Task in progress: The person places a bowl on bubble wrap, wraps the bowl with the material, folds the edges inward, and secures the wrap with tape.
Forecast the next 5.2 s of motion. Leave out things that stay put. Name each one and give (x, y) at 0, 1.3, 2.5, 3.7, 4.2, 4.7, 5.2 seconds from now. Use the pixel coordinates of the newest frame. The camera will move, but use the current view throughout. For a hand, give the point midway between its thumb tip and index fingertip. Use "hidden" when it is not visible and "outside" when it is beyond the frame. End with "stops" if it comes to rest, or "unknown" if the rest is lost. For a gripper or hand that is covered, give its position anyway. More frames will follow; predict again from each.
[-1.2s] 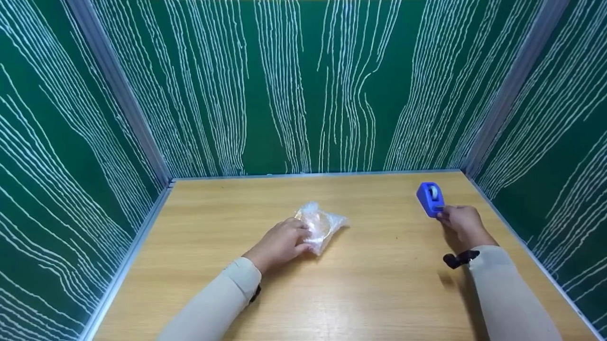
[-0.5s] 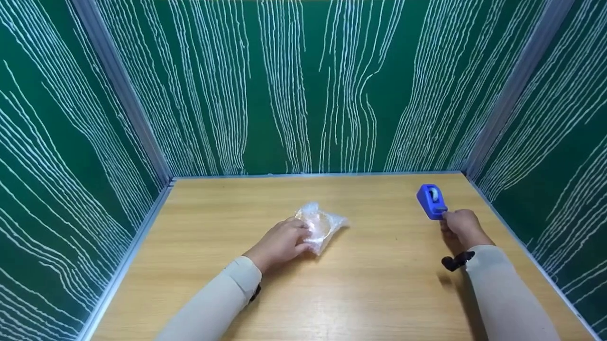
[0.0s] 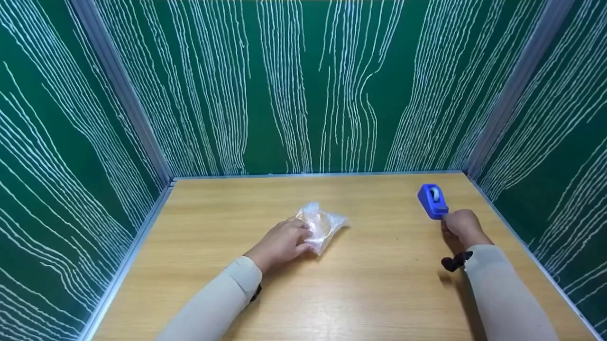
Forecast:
strip of clear tape: hidden (334, 213) (309, 221) (312, 222) (315, 222) stops

